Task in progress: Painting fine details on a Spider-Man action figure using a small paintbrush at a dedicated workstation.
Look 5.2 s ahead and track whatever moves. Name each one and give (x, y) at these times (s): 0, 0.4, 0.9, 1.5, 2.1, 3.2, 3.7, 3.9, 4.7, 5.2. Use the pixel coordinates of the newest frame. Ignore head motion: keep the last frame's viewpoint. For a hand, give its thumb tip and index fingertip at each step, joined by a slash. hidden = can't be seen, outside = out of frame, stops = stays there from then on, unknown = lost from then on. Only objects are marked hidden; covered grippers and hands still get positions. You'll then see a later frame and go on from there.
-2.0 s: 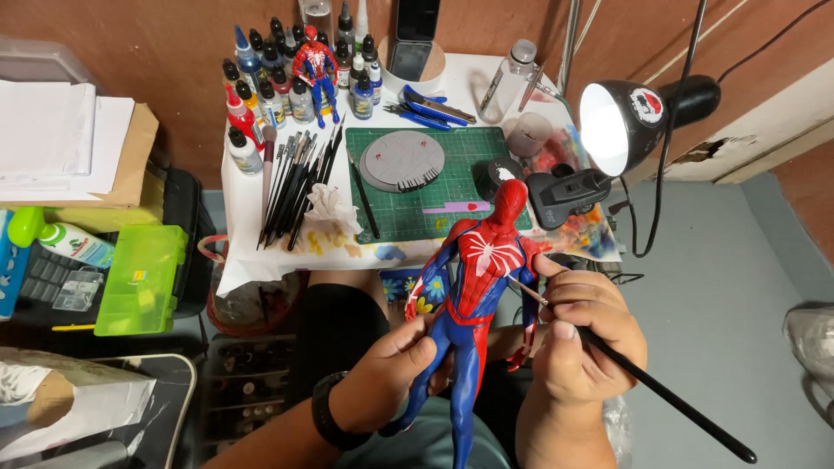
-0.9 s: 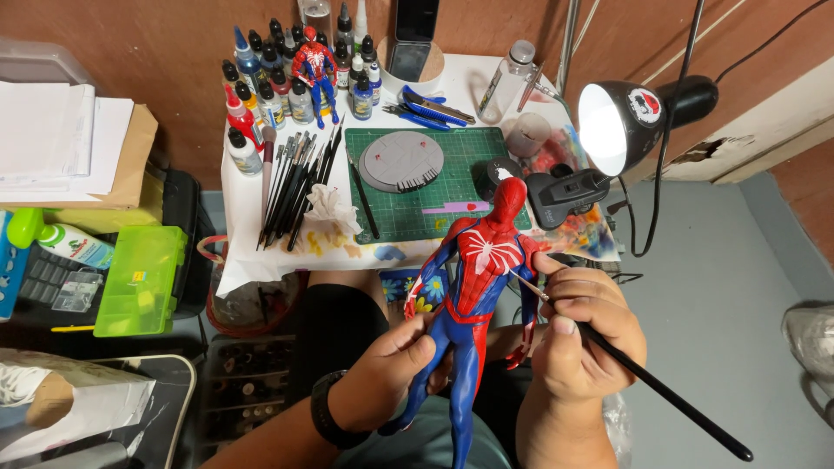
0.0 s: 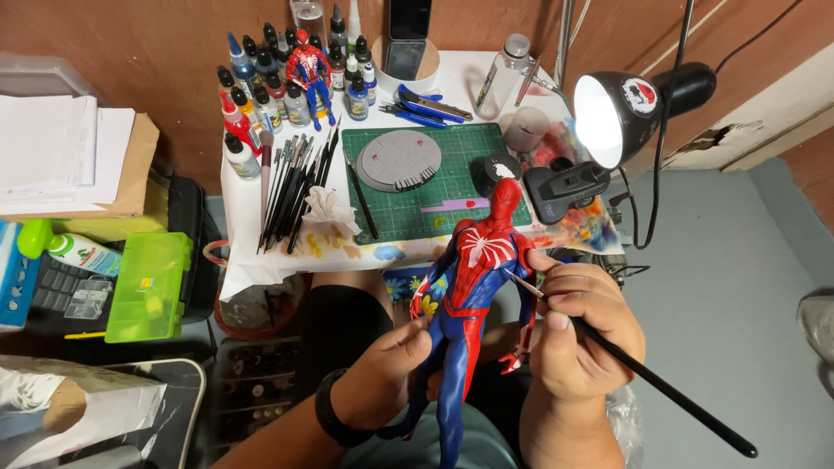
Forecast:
long black fine paintbrush: (628, 362) (614, 359) stops
right hand: (558, 310)/(554, 306) (547, 306)/(545, 303) stops

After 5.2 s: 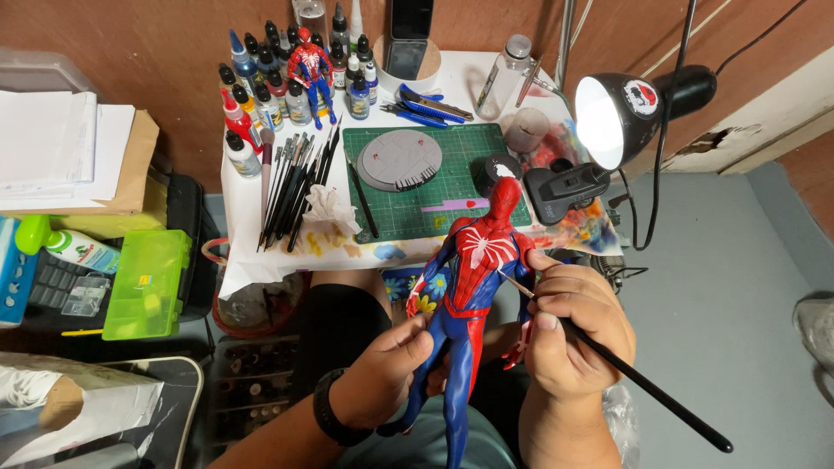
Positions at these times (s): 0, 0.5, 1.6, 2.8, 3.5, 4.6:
long black fine paintbrush: (615, 360) (619, 360) (634, 351) (626, 359) stops
left hand: (434, 336)/(454, 336) (436, 338)/(454, 335) (433, 326)/(456, 345) (439, 338)/(452, 360) (437, 341)/(448, 351) (437, 342)/(448, 353)
right hand: (548, 311)/(544, 305) (551, 311)/(547, 308) (566, 307)/(562, 303) stops

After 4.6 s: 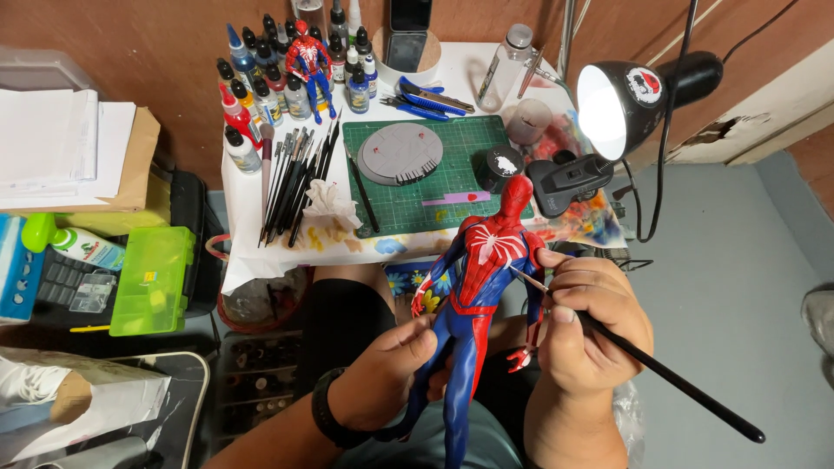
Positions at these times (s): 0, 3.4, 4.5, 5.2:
large Spider-Man action figure: (470, 310) (408, 11) (422, 50) (419, 45)
long black fine paintbrush: (635, 353) hidden (564, 186) (562, 182)
left hand: (439, 337)/(450, 347) (403, 45)/(402, 20) (409, 68)/(406, 44) (406, 66)/(405, 44)
right hand: (561, 302)/(559, 301) (673, 337)/(664, 331) (544, 170)/(538, 171) (542, 167)/(535, 167)

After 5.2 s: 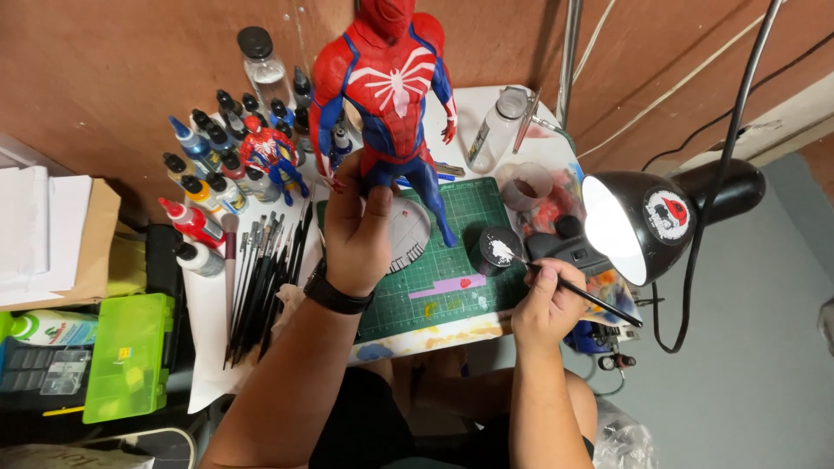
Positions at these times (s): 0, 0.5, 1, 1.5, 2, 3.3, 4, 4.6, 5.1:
large Spider-Man action figure: (395, 159) (397, 155) (442, 330) (477, 423) (490, 466) (483, 447) (493, 463) (492, 460) (492, 457)
long black fine paintbrush: (577, 290) (623, 402) outside outside outside outside outside outside outside
left hand: (379, 191)/(379, 155) (385, 193)/(404, 180) (417, 359)/(441, 328) (448, 454)/(469, 418) outside/(479, 467) outside/(476, 444) outside stops
right hand: (553, 271)/(543, 266) (593, 372)/(589, 354) outside outside outside outside outside outside outside

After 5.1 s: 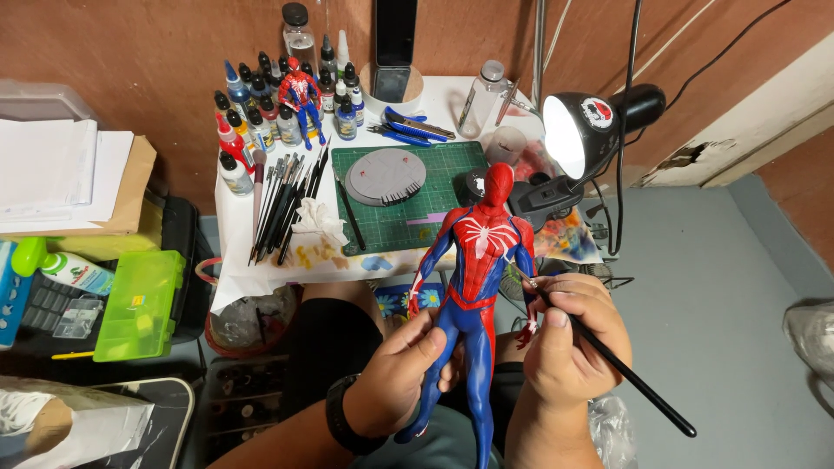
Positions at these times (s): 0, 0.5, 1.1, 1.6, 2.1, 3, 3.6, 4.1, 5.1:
large Spider-Man action figure: (470, 302) (470, 302) (469, 304) (468, 306) (466, 311) (467, 319) stops
long black fine paintbrush: (602, 348) (603, 347) (601, 345) (601, 345) (630, 351) stops
right hand: (556, 307)/(554, 302) (559, 308)/(553, 303) (559, 308)/(556, 302) (559, 310)/(556, 301) (596, 324)/(584, 314) (588, 330)/(579, 314) stops

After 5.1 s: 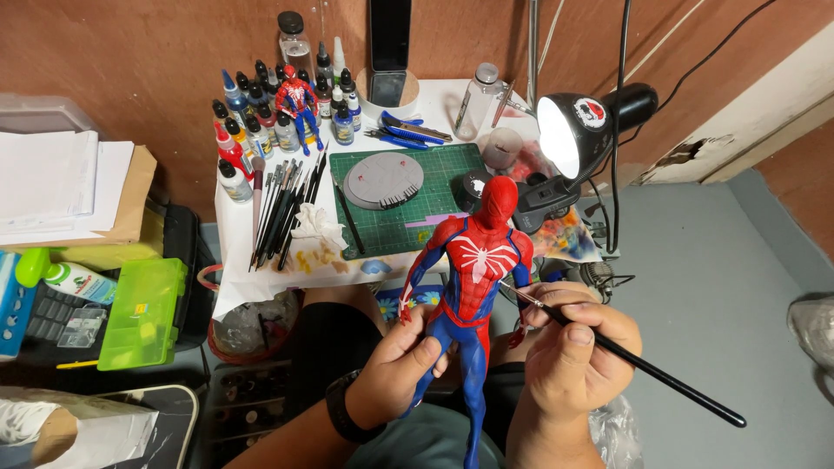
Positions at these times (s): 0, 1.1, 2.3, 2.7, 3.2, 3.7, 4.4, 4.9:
long black fine paintbrush: (622, 353) (626, 354) (615, 380) stops
right hand: (580, 327)/(572, 314) (586, 331)/(577, 316) (557, 331)/(550, 318) (558, 331)/(550, 319) (559, 334)/(551, 322) stops

